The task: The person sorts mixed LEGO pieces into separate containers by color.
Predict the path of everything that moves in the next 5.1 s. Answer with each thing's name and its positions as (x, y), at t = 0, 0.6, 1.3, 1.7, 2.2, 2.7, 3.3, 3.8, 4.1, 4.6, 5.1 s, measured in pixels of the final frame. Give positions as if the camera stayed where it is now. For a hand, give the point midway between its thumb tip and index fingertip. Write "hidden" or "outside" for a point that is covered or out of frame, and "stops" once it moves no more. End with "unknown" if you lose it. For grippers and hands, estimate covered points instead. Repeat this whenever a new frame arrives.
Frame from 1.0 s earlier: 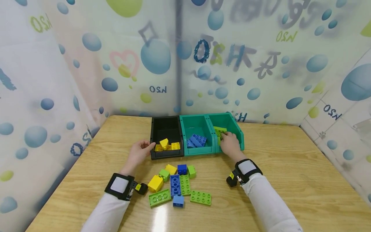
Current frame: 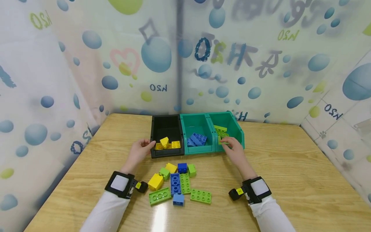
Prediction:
lime green 2x4 LEGO plate: (201, 196) (201, 196) (201, 196) (201, 196) (200, 194) (201, 192) (206, 183) (217, 153) (224, 136) stops
right hand: (218, 143) (210, 154) (196, 177) (195, 191) (196, 197) (198, 195) (202, 184) (213, 154) (221, 137) (222, 134) (222, 138)

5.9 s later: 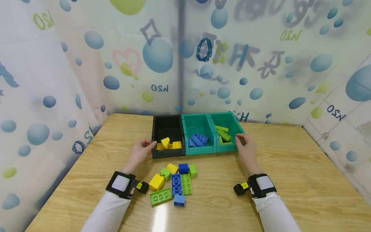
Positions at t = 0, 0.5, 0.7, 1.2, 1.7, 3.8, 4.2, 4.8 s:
large yellow LEGO brick: (157, 182) (157, 182) (157, 182) (157, 182) (157, 182) (159, 182) (158, 181) (157, 170)
left hand: (150, 144) (151, 144) (151, 144) (151, 143) (148, 137) (157, 183) (158, 182) (157, 170)
right hand: (233, 136) (242, 139) (240, 142) stops

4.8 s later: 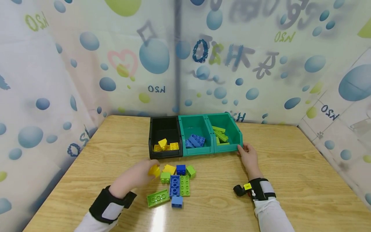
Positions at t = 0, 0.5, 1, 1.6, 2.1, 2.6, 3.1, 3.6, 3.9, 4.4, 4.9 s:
large yellow LEGO brick: (154, 171) (156, 159) (153, 143) (160, 132) (167, 133) (170, 135) stops
left hand: (155, 172) (156, 158) (153, 141) (158, 130) (164, 131) (167, 134) (168, 135) (169, 132) (169, 136) (167, 147) (167, 161)

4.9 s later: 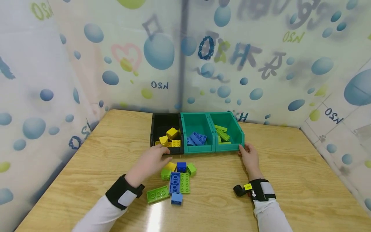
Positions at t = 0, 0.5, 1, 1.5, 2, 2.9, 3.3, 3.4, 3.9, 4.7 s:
lime green 2x4 LEGO plate: (158, 195) (158, 195) (158, 195) (160, 193) (160, 193) (156, 182) (155, 178) (155, 177) (161, 170) (186, 154)
left hand: (168, 158) (162, 171) (162, 185) (158, 190) (156, 196) (154, 184) (153, 181) (154, 180) (160, 171) (185, 157)

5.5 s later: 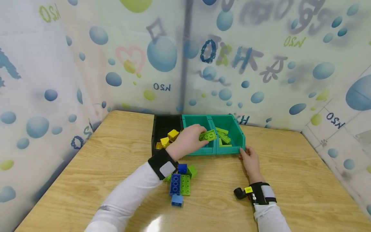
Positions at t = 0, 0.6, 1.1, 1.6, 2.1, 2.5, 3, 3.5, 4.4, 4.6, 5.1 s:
lime green 2x4 LEGO plate: (208, 136) (220, 130) (223, 131) (229, 134) (228, 139) (229, 142) stops
left hand: (205, 138) (215, 132) (216, 133) (222, 135) (221, 138) (223, 142) (223, 146) (213, 150) (189, 160) (184, 163) (182, 171)

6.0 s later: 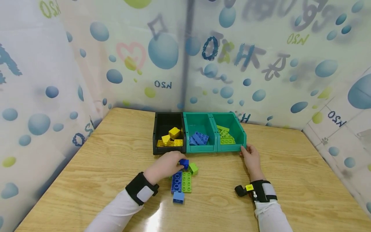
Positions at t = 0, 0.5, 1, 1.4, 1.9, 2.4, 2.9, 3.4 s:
dark blue square LEGO brick: (184, 164) (185, 161) (187, 153) (192, 138) (196, 132) (196, 132) (198, 135) (198, 137)
left hand: (182, 164) (183, 161) (185, 154) (190, 139) (194, 132) (195, 133) (193, 136) (195, 137)

